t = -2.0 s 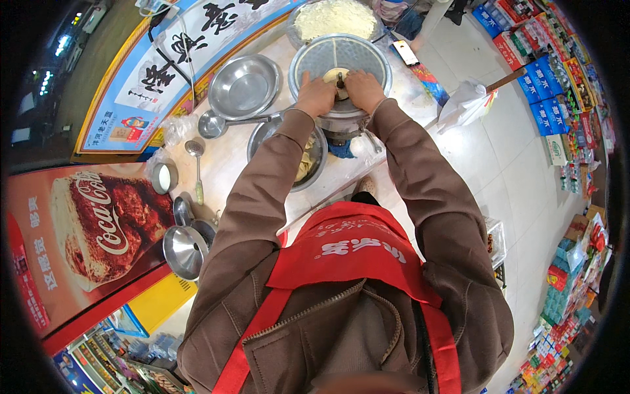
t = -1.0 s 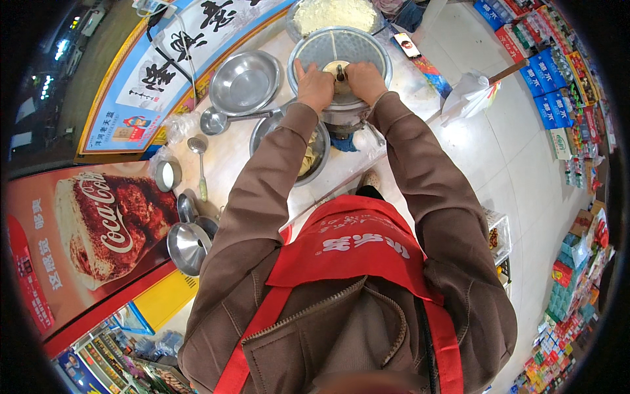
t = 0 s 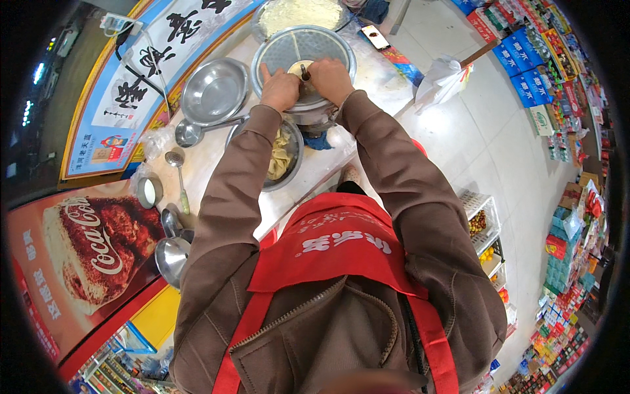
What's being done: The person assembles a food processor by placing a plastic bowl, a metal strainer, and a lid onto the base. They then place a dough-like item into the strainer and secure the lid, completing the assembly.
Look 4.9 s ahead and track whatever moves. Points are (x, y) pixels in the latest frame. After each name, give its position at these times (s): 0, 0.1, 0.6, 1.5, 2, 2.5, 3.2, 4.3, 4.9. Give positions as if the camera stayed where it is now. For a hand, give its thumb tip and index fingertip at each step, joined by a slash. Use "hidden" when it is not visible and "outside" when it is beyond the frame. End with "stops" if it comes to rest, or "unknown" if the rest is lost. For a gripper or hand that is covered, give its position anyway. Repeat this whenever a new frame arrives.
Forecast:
round grinding stone: (340, 136) (340, 136) (340, 136) (340, 136) (340, 136) (340, 136) (373, 112) (261, 146) (251, 154)
left hand: (290, 89)/(297, 89) (289, 88)/(294, 87) (286, 83)/(296, 69) (267, 90)/(277, 73) (267, 89)/(277, 72) (269, 83)/(280, 68) (271, 78)/(284, 62) (270, 190)/(264, 183) (267, 169)/(262, 158)
right hand: (314, 73)/(317, 75) (315, 76)/(318, 77) (394, 92)/(390, 85) (357, 46)/(360, 45) (379, 71)/(378, 67) (400, 138)/(399, 133) (372, 139)/(371, 127) (274, 164)/(272, 149) (286, 149)/(276, 142)

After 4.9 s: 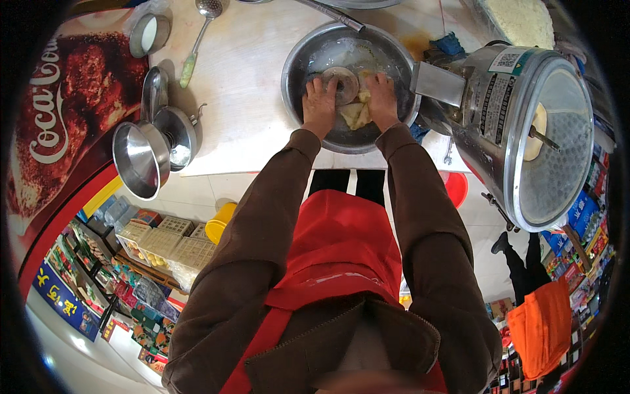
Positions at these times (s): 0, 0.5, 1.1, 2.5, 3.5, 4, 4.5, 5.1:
round grinding stone: (339, 86) (347, 71) hidden hidden hidden hidden hidden hidden
yellow cloth: (358, 110) (356, 102) (352, 89) (344, 113) hidden hidden hidden hidden
left hand: (330, 101)/(334, 82) (342, 96)/(344, 77) (334, 101)/(330, 85) (334, 99)/(331, 90) (325, 95)/(322, 86) (323, 89)/(321, 82) (323, 95)/(324, 86) (325, 95)/(323, 82)
right hand: (370, 96)/(367, 79) (370, 111)/(366, 95) (344, 108)/(345, 93) (344, 102)/(346, 94) (343, 115)/(346, 103) (346, 112)/(349, 100) (347, 110)/(351, 96) (350, 111)/(355, 96)

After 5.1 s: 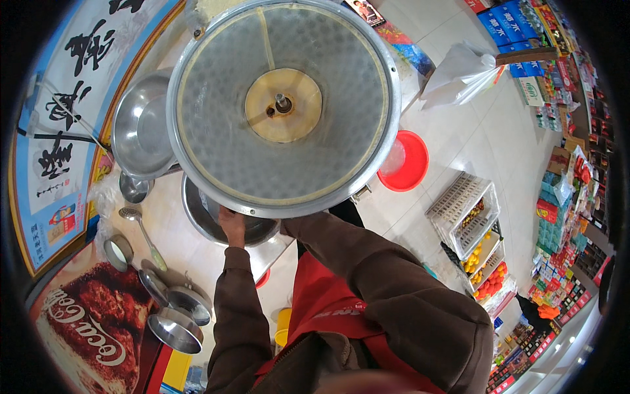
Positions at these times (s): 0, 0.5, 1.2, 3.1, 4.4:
round grinding stone: hidden hidden hidden (235, 197) (200, 240)
yellow cloth: hidden hidden hidden (258, 197) (248, 206)
left hand: (238, 206)/(229, 199) (238, 208)/(233, 205) (238, 201)/(236, 194) (242, 209)/(233, 200) (215, 249)/(213, 234)
right hand: (243, 213)/(239, 199) (240, 207)/(236, 192) (248, 208)/(240, 197) (277, 210)/(266, 199) (233, 248)/(228, 220)

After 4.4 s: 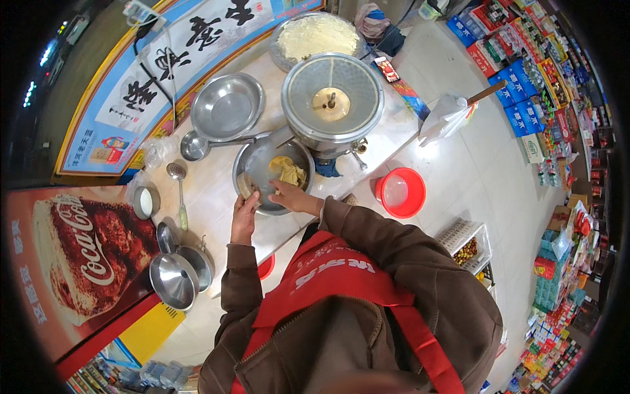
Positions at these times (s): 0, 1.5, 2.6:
round grinding stone: (245, 186) (273, 177) (362, 81)
left hand: (255, 194)/(255, 187) (255, 167)/(270, 165) (342, 135)/(298, 99)
right hand: (268, 198)/(268, 181) (280, 195)/(252, 154) (361, 89)/(353, 65)

